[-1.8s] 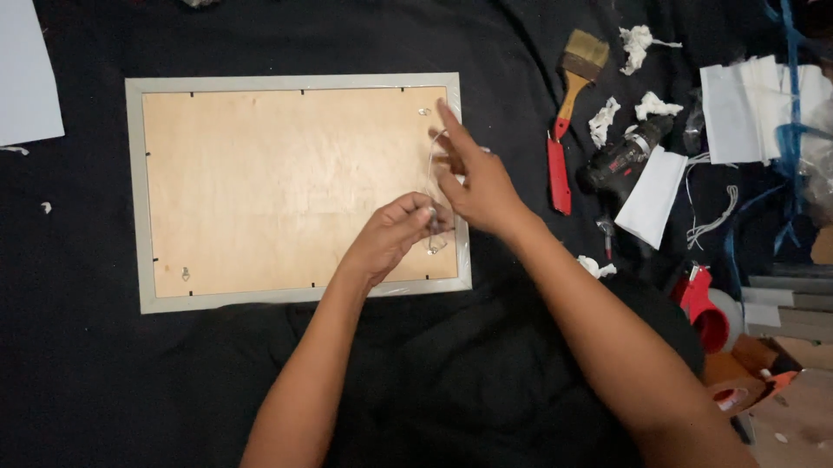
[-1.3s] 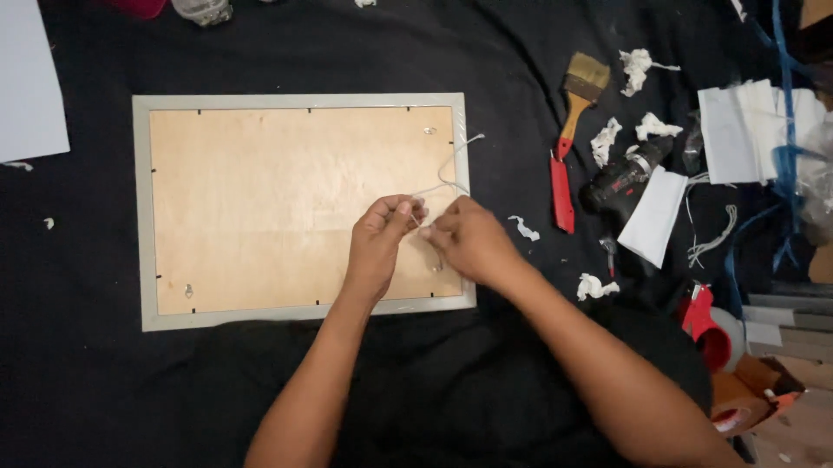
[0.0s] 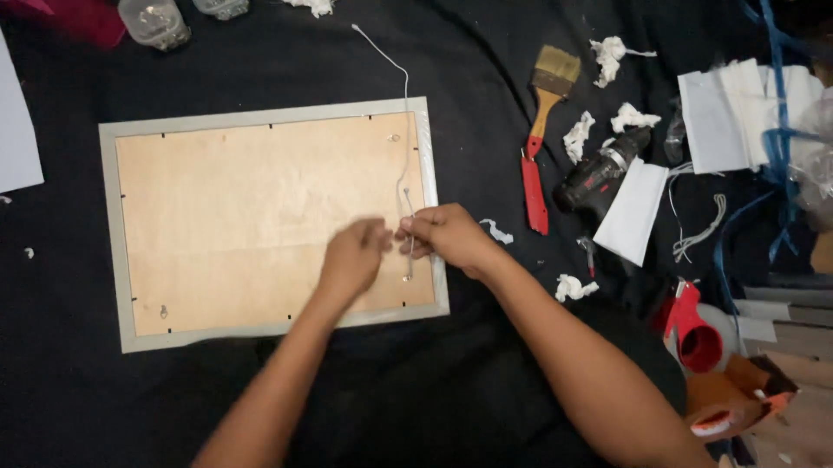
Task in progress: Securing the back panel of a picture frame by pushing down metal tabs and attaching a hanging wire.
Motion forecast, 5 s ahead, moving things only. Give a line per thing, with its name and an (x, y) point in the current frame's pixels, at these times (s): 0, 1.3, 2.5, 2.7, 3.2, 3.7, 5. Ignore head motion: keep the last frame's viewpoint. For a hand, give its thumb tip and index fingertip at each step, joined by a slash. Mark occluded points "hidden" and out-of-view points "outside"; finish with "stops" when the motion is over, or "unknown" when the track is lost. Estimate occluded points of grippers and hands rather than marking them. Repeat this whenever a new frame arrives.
white hanging cord: (402, 179) (410, 184) (416, 186) (421, 190) (425, 195) (435, 197) (436, 197)
left hand: (381, 228)/(382, 222) (422, 246)/(428, 246) (421, 248)/(428, 248) (419, 248)/(427, 250) (416, 249)/(419, 246) (423, 256)/(410, 243) (414, 258)/(411, 242)
right hand: (400, 221)/(398, 233) (423, 193)/(417, 210) (420, 232)/(411, 219) (420, 237)/(419, 232) (430, 236)/(424, 236) (434, 243)/(439, 251) (423, 242)/(425, 247)

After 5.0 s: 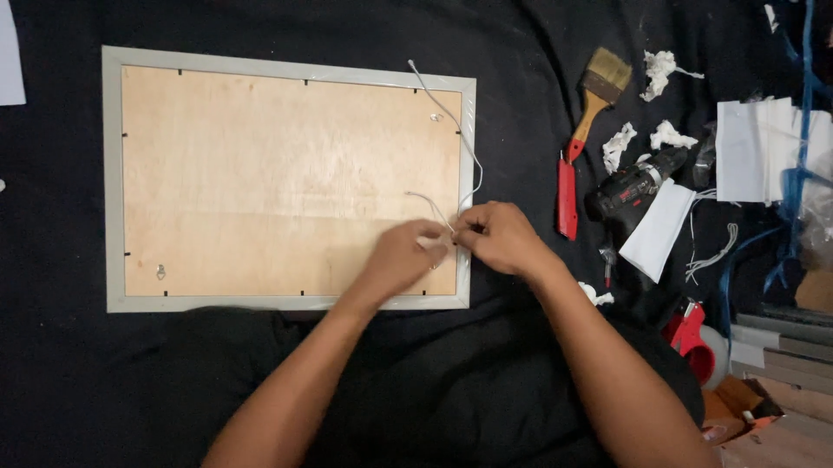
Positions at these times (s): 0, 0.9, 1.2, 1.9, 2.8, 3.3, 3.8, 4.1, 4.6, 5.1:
white hanging cord: (476, 187) (479, 204) (480, 201) (481, 197) (492, 195) (497, 199) (481, 212) (474, 213) stops
left hand: (446, 248)/(439, 230) (449, 254)/(442, 236) (453, 253)/(445, 251) (440, 228)/(441, 237) (441, 225)/(439, 230) (449, 253)/(444, 249) (457, 258)/(451, 260) (451, 257)/(445, 253) (444, 242)/(444, 252) (439, 232)/(440, 245)
right hand: (456, 233)/(456, 238) (469, 241)/(470, 246) (465, 233)/(469, 236) (452, 237)/(447, 233) (454, 228)/(447, 227) (464, 234)/(460, 229) (465, 245)/(464, 248) (454, 251)/(447, 242) stops

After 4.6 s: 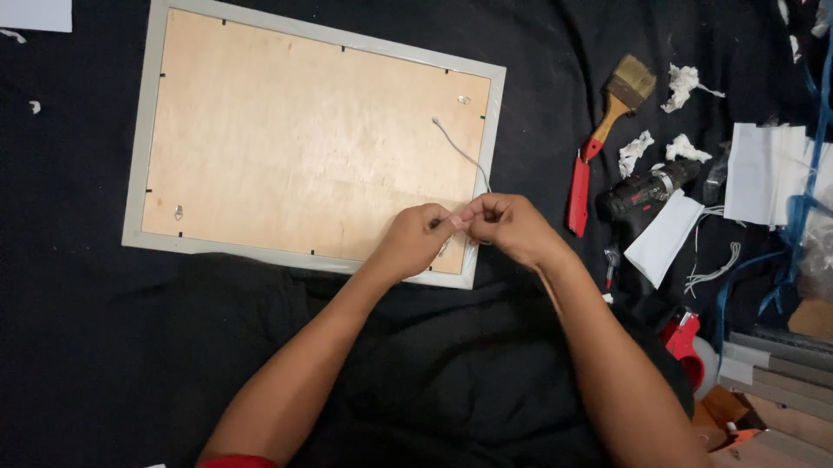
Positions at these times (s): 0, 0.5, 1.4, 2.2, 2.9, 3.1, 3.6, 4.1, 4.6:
white hanging cord: (488, 189) (488, 190) (490, 200) (479, 195) (479, 192) (478, 190) (478, 208) (478, 196) (475, 196)
left hand: (458, 219)/(455, 231) (454, 209)/(453, 223) (458, 232)/(457, 230) (456, 224)/(455, 229) (460, 244)/(460, 238) (458, 234)/(462, 233) (472, 255)/(456, 248) (453, 217)/(455, 225) (452, 218)/(455, 229)
right hand: (462, 229)/(459, 220) (460, 228)/(457, 217) (478, 229)/(474, 225) (462, 224)/(457, 217) (470, 223)/(463, 222) (473, 223)/(468, 213) (471, 232)/(474, 244) (465, 227)/(458, 223) (459, 228)/(456, 218)

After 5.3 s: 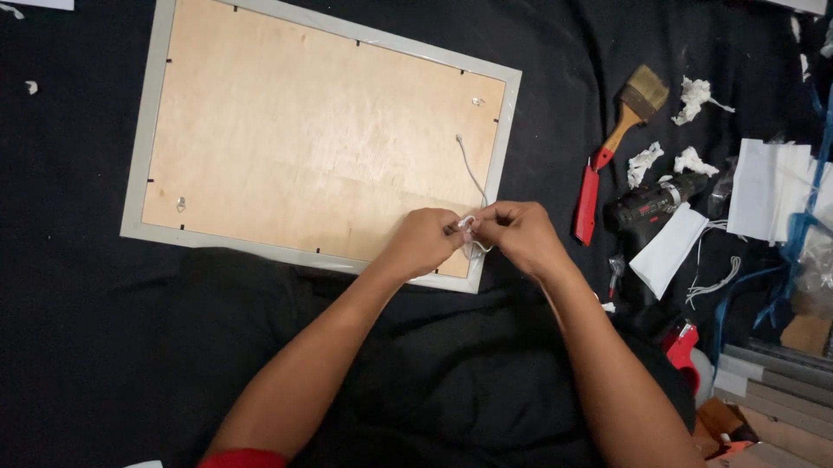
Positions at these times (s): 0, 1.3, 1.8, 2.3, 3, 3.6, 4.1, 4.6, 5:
white hanging cord: (485, 203) (484, 201) (482, 202) (481, 199) (473, 262) (479, 270) (478, 264) stops
left hand: (466, 237)/(464, 232) (463, 228)/(462, 238) (451, 213)/(458, 214) (463, 244)/(458, 240) (467, 241)/(465, 236) (476, 238)/(475, 236) (464, 228)/(463, 237) (462, 226)/(463, 229) (461, 234)/(463, 233)
right hand: (474, 225)/(468, 222) (472, 231)/(466, 229) (475, 230)/(468, 228) (480, 225)/(478, 219) (481, 226)/(476, 222) (478, 233)/(474, 238) (476, 233)/(468, 231) (474, 233)/(467, 231) (474, 226)/(470, 221)

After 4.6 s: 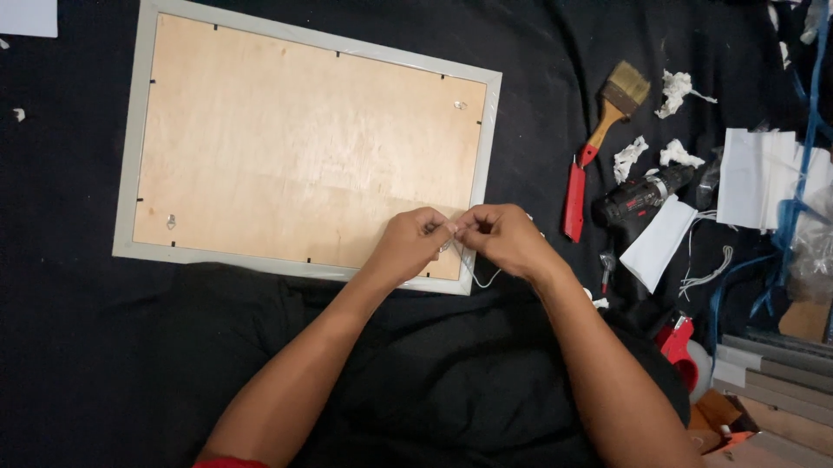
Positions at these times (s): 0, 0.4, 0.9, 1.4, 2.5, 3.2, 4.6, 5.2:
white hanging cord: (466, 264) (468, 261) (472, 268) (472, 267) (497, 207) (543, 231) (534, 233) (540, 226)
left hand: (449, 229)/(451, 232) (449, 238)/(451, 236) (445, 230)/(448, 232) (451, 246)/(447, 236) (446, 230)/(450, 232) (445, 232)/(444, 234) (440, 237)/(437, 235) (440, 226)/(444, 228)
right hand: (461, 236)/(454, 234) (461, 229)/(458, 224) (463, 239)/(455, 239) (458, 239)/(452, 241) (548, 204)/(554, 150) (465, 233)/(466, 229) (454, 235)/(457, 236) (463, 232)/(461, 228)

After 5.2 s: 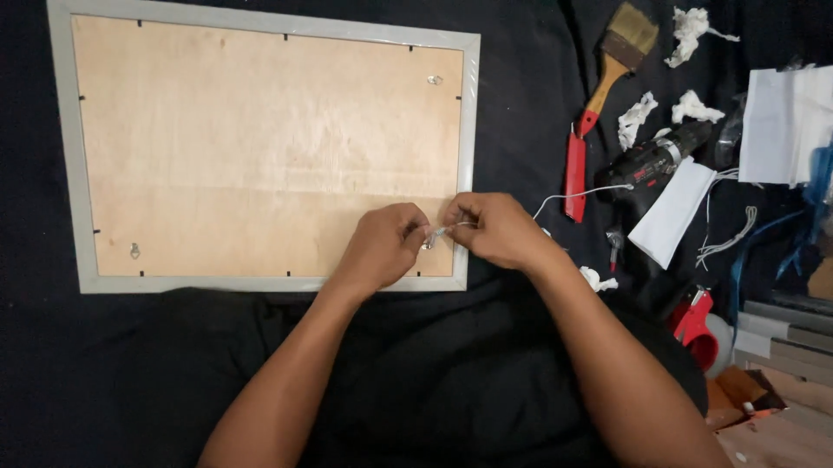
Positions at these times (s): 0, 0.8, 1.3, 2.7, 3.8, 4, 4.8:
white hanging cord: (535, 216) (518, 235) (505, 249) (506, 247) (506, 248) stops
left hand: (423, 227)/(429, 226) (429, 250)/(429, 248) (436, 269)/(435, 265) (441, 254)/(444, 252) (436, 262)/(434, 255) (431, 265)/(435, 260) (421, 253)/(420, 257)
right hand: (450, 230)/(448, 225) (454, 259)/(456, 254) (447, 271)/(455, 260) (445, 257)/(443, 262) (447, 262)/(438, 263) (446, 268)/(450, 258) (444, 264)/(447, 262)

